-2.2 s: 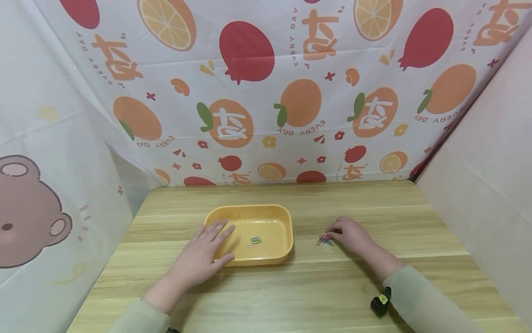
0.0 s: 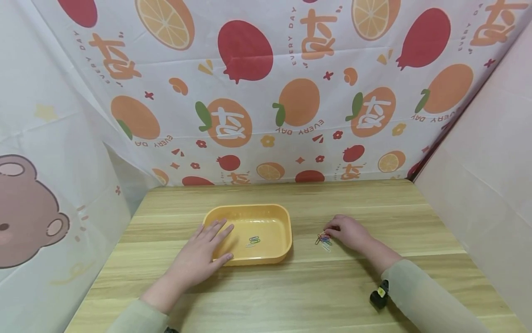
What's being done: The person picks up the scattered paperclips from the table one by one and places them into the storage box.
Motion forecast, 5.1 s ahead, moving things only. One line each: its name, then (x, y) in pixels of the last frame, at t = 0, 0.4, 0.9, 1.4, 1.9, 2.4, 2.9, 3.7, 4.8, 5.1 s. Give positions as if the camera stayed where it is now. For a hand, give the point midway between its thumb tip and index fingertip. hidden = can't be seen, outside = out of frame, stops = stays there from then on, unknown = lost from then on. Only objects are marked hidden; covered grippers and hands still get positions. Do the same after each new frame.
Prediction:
white paperclip: hidden hidden hidden hidden hidden hidden (325, 231) (324, 230) (321, 227) (315, 221)
right hand: (311, 233) (311, 233) (312, 233) (314, 233) (314, 234) (315, 234) (312, 234) (310, 232) (308, 228) (301, 223)

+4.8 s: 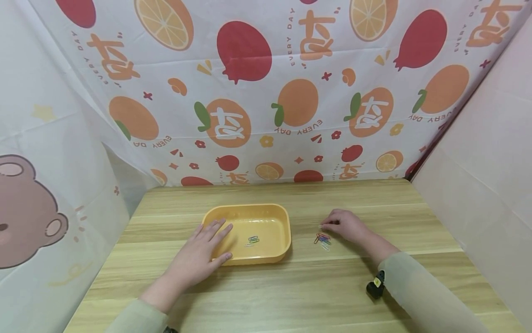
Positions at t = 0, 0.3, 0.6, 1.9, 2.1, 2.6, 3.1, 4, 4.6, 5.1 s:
white paperclip: (320, 227) (314, 221) (302, 217) (256, 223) (251, 230) (251, 235) stops
right hand: (307, 228) (300, 223) (288, 219) (243, 226) (237, 233) (236, 238) (237, 239) (235, 230) (248, 217) (266, 215)

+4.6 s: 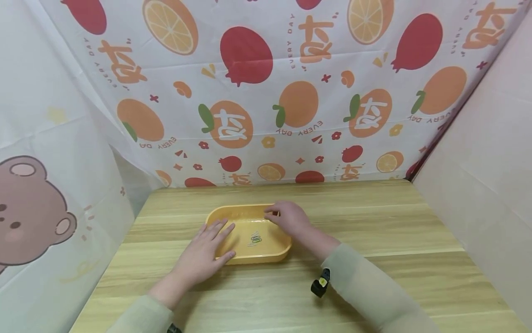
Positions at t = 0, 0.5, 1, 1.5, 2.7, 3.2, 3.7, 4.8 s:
right hand: (250, 216) (268, 214) (287, 218) (304, 225) (303, 240) stops

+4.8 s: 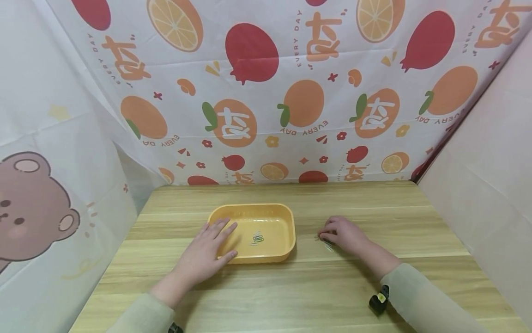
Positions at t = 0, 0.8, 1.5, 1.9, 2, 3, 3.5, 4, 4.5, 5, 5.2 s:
dark brown paperclip: (318, 238) (317, 234) (309, 224) (294, 220) (286, 219) (253, 227) (250, 236) stops
right hand: (306, 237) (305, 235) (295, 224) (281, 219) (275, 218) (241, 228) (236, 239) (236, 242) (237, 240) (235, 236) (235, 233)

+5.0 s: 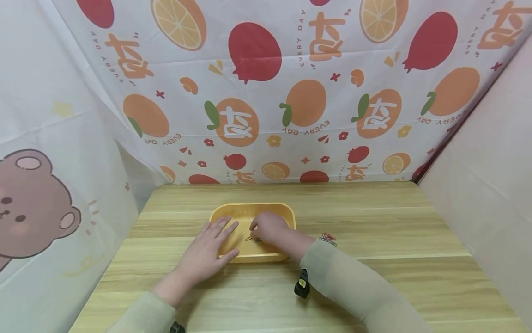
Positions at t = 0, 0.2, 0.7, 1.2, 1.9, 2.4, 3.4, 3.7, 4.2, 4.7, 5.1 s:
right hand: (236, 235) (236, 232) (244, 223) (265, 217) (304, 224) (318, 229) (318, 238) stops

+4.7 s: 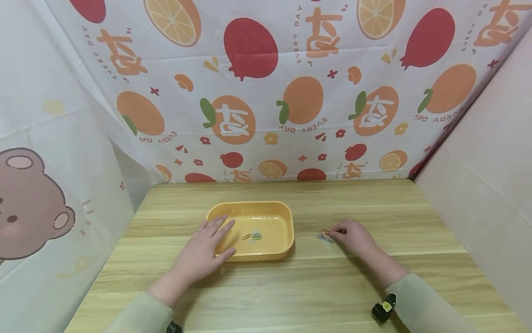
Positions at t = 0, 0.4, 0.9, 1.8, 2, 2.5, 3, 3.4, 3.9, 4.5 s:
red paperclip: (327, 233) (328, 233) (327, 233) (329, 233) (329, 233) (330, 233) (330, 231) (331, 230) (330, 229) (326, 222)
right hand: (317, 235) (317, 234) (317, 236) (319, 236) (319, 238) (319, 235) (320, 232) (322, 231) (320, 227) (312, 221)

